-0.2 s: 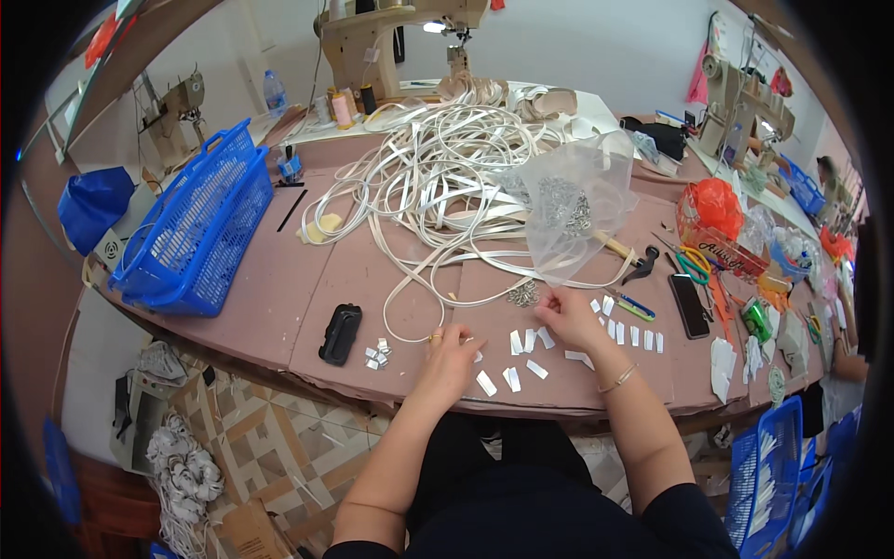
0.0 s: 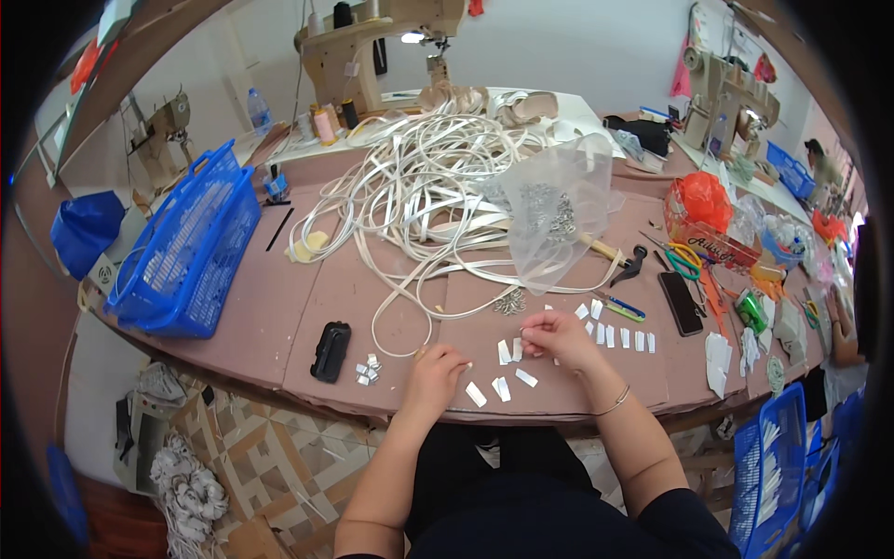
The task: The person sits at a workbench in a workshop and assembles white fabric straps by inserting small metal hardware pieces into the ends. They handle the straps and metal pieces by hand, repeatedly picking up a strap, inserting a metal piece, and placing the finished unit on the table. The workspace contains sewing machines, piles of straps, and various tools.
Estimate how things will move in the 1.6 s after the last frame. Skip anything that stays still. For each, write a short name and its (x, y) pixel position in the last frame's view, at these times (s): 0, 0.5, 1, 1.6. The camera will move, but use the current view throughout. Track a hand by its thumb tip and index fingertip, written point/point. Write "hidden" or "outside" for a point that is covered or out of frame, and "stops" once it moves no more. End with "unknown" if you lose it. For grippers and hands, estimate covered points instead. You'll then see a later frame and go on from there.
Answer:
short white strap piece: (468, 365) (496, 341) (503, 342) (508, 354)
small metal buckle: (521, 328) (508, 333) (506, 338) (505, 345)
left hand: (461, 365)/(465, 355) (492, 350)/(487, 339) (501, 351)/(496, 340) (497, 358)/(497, 349)

